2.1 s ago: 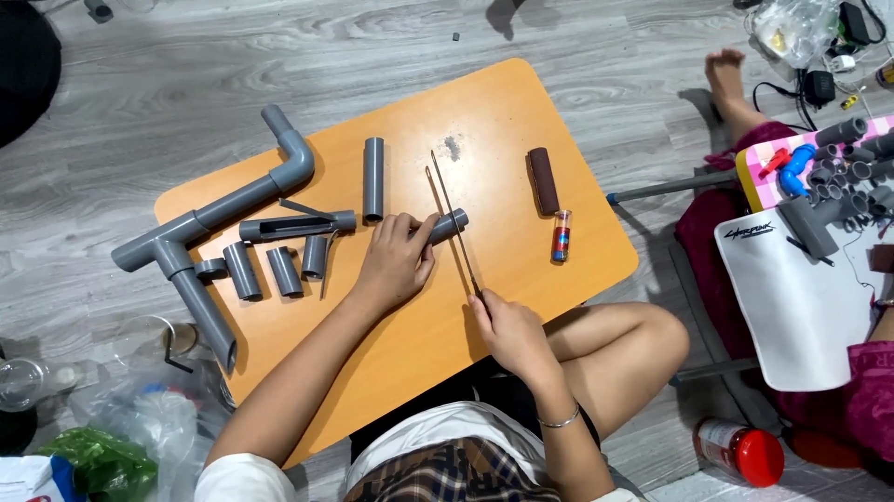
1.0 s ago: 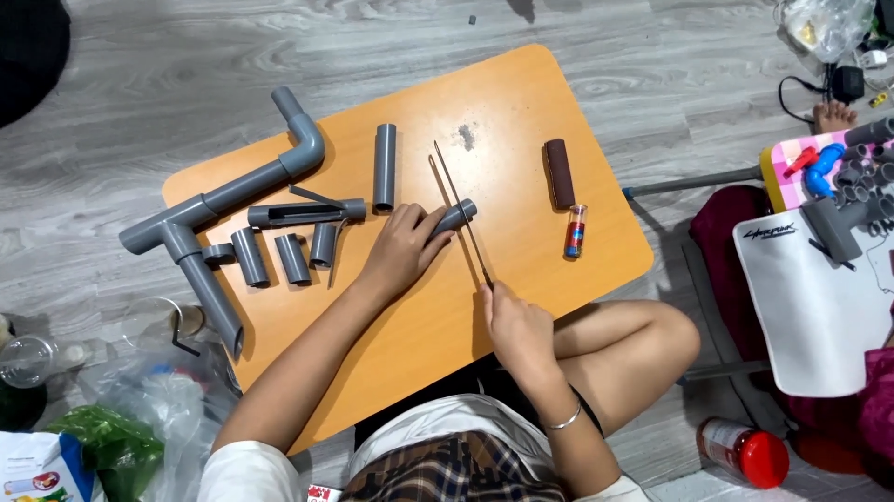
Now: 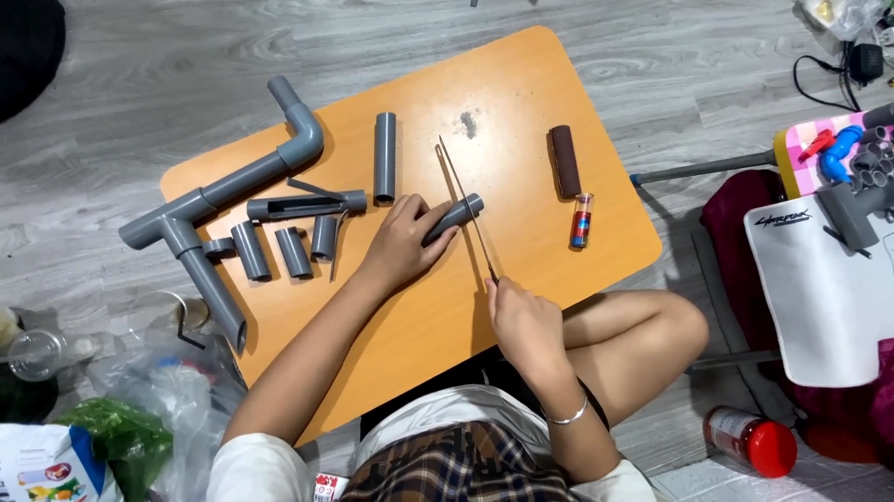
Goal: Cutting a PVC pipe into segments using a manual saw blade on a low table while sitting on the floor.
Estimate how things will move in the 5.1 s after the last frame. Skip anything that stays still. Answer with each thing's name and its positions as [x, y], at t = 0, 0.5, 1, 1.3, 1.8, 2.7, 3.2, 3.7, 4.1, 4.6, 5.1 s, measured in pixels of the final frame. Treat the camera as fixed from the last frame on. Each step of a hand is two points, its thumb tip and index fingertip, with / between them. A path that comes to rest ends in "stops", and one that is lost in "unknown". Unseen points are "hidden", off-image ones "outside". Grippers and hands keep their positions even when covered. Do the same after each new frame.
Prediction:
hacksaw blade: [472, 218] [470, 216] [475, 212] [471, 212] [477, 215] [468, 205] [465, 194] [465, 194] [465, 194] [465, 194] [451, 175]
left hand: [454, 231]/[449, 209] [454, 230]/[449, 206] [454, 225]/[452, 202] [453, 228]/[452, 203] [450, 223]/[447, 199] [452, 227]/[447, 205] [458, 231]/[456, 205] [457, 222]/[452, 198] [451, 223]/[447, 200] [448, 225]/[444, 198] [445, 215]/[441, 193]
right hand: [486, 284]/[504, 309] [487, 279]/[505, 305] [480, 286]/[494, 302] [483, 277]/[499, 307] [498, 276]/[512, 303] [483, 271]/[498, 296] [480, 250]/[495, 272] [468, 385]/[462, 328] outside/[466, 432] [493, 337]/[511, 283] [469, 234]/[481, 250]

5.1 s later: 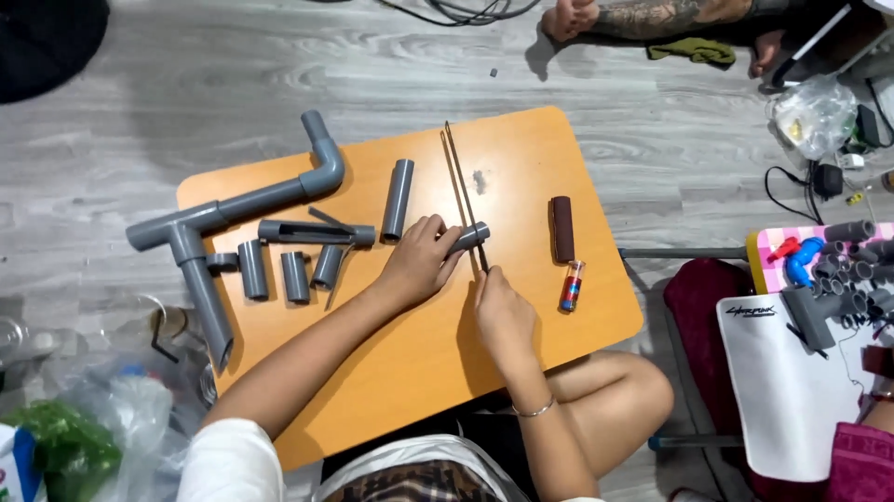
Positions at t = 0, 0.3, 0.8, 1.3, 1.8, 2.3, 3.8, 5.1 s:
hacksaw blade: [471, 215] [475, 219] [487, 256] [489, 219] [492, 250] [483, 222] [491, 228] [530, 242]
gray PVC pipe with a cut groove: [451, 244] [451, 233] [458, 243] [468, 253] [460, 242] [462, 245] [467, 244] [509, 270]
left hand: [460, 250]/[459, 230] [460, 243]/[454, 223] [465, 252]/[454, 234] [474, 263]/[463, 244] [469, 252]/[456, 237] [470, 253]/[463, 229] [473, 255]/[465, 240] [458, 250]/[454, 218]
right hand: [481, 271]/[489, 288] [482, 294]/[492, 310] [495, 338]/[508, 350] [496, 285]/[508, 302] [508, 320]/[521, 325] [492, 275]/[503, 293] [506, 283]/[515, 299] [555, 307]/[561, 305]

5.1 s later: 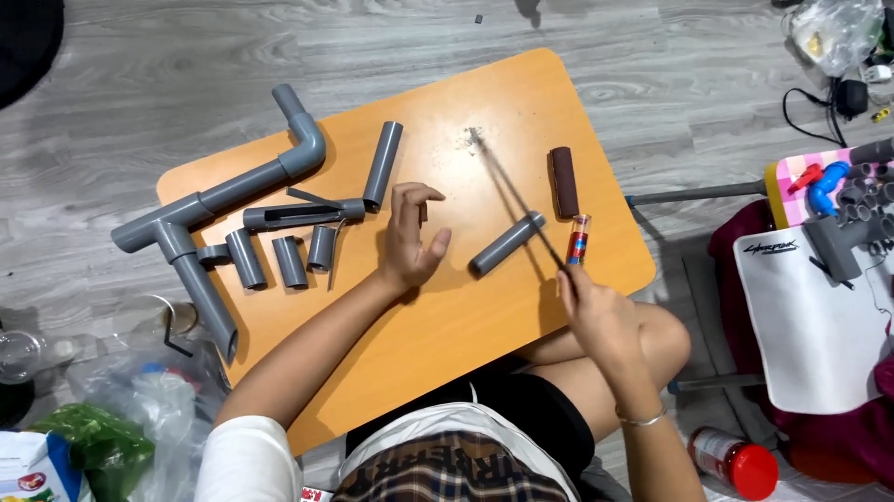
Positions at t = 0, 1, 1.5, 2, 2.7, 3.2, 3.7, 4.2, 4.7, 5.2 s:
hacksaw blade: [527, 212] [561, 193] [499, 223] [487, 229] [482, 226] [480, 227] [472, 221] [471, 211] stops
gray PVC pipe with a cut groove: [507, 244] [513, 236] [461, 238] [461, 235] [459, 231] [457, 230] [447, 223] stops
left hand: [450, 229]/[443, 195] [491, 258]/[505, 233] [440, 261]/[457, 239] [441, 261]/[457, 239] [437, 257]/[453, 237] [436, 255]/[450, 235] [453, 235]/[451, 210] stops
right hand: [558, 279]/[565, 275] [579, 274]/[577, 273] [525, 299]/[517, 302] [508, 306]/[514, 309] [503, 299]/[511, 306] [500, 302]/[509, 297] [488, 297]/[499, 289] [489, 283]/[495, 293] [490, 279]/[495, 292] [489, 281]/[497, 284]

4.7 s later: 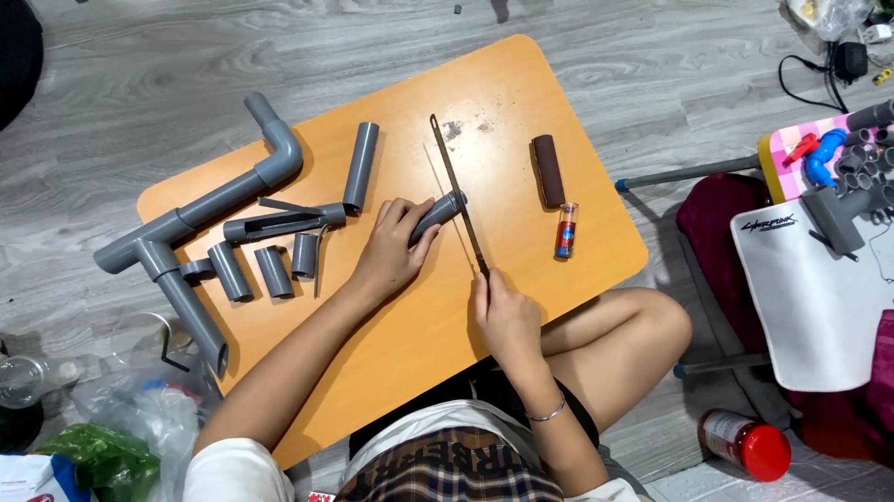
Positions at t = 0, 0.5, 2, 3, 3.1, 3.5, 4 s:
hacksaw blade: [461, 202] [457, 207] [457, 238] [466, 219] [466, 219] [478, 240] [507, 205]
gray PVC pipe with a cut groove: [430, 219] [432, 218] [423, 217] [445, 235] [445, 234] [445, 233] [468, 197]
left hand: [437, 226]/[432, 204] [437, 227]/[433, 202] [435, 221]/[424, 208] [455, 243]/[449, 222] [455, 241]/[449, 221] [455, 240]/[448, 217] [455, 230]/[436, 186]
right hand: [479, 276]/[487, 288] [478, 277]/[489, 279] [476, 304]/[491, 324] [476, 292]/[491, 297] [479, 292]/[495, 294] [495, 305]/[510, 310] [523, 266]/[537, 285]

